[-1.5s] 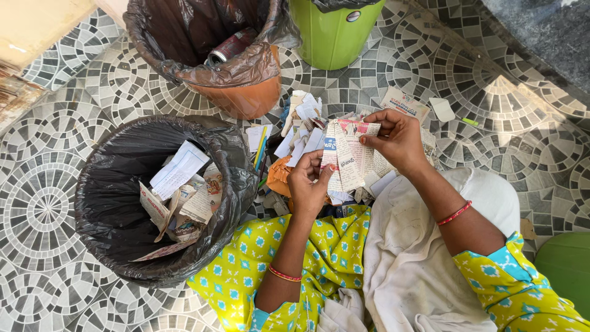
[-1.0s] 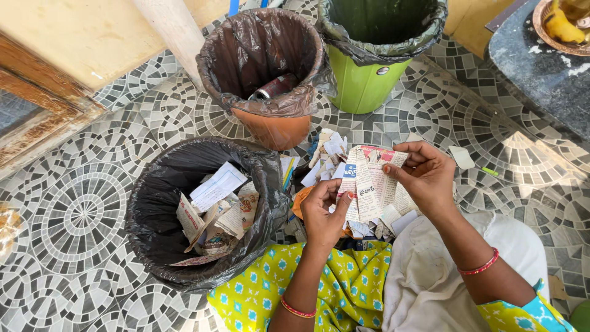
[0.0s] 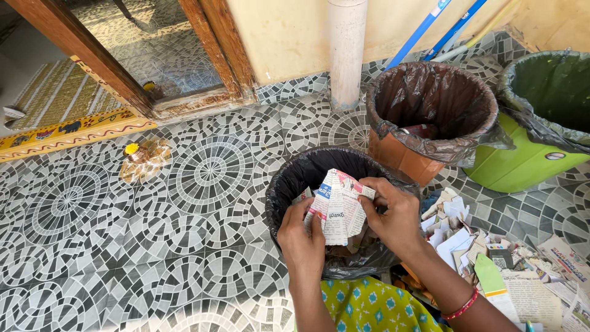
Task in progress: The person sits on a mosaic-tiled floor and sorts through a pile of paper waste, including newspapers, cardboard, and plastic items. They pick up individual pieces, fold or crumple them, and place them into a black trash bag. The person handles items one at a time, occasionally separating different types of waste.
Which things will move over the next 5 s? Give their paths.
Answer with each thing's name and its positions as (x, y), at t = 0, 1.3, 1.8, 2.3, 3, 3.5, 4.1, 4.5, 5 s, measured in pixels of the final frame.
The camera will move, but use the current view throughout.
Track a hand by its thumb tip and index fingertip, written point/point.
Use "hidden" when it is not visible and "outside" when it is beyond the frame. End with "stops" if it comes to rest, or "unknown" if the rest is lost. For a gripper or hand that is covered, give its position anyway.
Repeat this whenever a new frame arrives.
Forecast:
folded newspaper piece with pink and blue print: (339, 205) (340, 219) (347, 214) stops
green and white cardboard strip: (495, 290) (495, 290) (495, 290) (495, 290) (485, 264) (493, 254) (510, 239) (511, 239) (515, 242)
left hand: (314, 214)/(311, 198) (317, 230)/(318, 202) (366, 206)/(371, 186) (506, 283)/(521, 263) (473, 278)/(479, 258) (479, 268)/(491, 248) (499, 268)/(487, 232) (483, 266)/(491, 239) (479, 258)/(491, 234)
right hand: (362, 197)/(364, 181) (352, 203)/(340, 187) (458, 203)/(456, 190) (534, 272)/(532, 257) (485, 281)/(499, 268) (499, 269)/(504, 262) (512, 244)/(517, 240) (524, 237)/(531, 232) (536, 243)/(546, 235)

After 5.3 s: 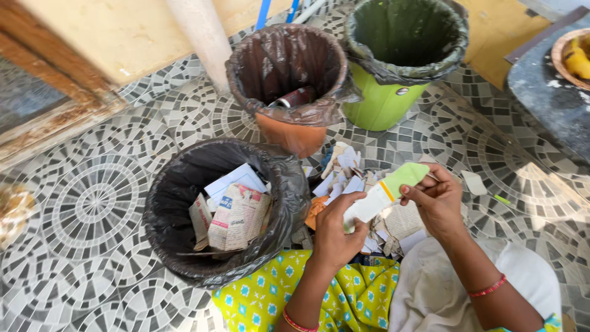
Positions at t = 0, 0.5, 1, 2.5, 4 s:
green and white cardboard strip: (384, 195) (309, 192) (212, 203) (219, 215) (226, 207)
left hand: (358, 220)/(362, 195) (269, 236)/(263, 205) (179, 235)/(168, 218) (206, 243)/(199, 218) (383, 222)/(384, 204)
right hand: (406, 187)/(413, 169) (340, 190)/(345, 172) (235, 196)/(227, 172) (255, 215)/(231, 204) (409, 199)/(410, 192)

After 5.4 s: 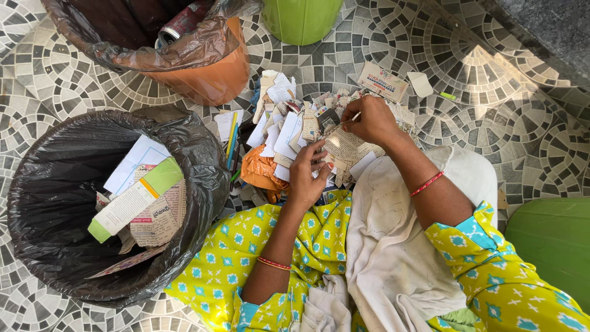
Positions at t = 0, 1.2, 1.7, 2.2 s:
small torn newspaper scrap with dense text: (345, 148) (324, 144) (309, 156) (167, 202)
left hand: (331, 165)/(324, 141) (309, 152)/(298, 139) (288, 166)/(277, 153) (136, 225)/(105, 217)
right hand: (347, 129)/(346, 122) (333, 132)/(333, 123) (326, 139)/(325, 125) (212, 171)/(200, 148)

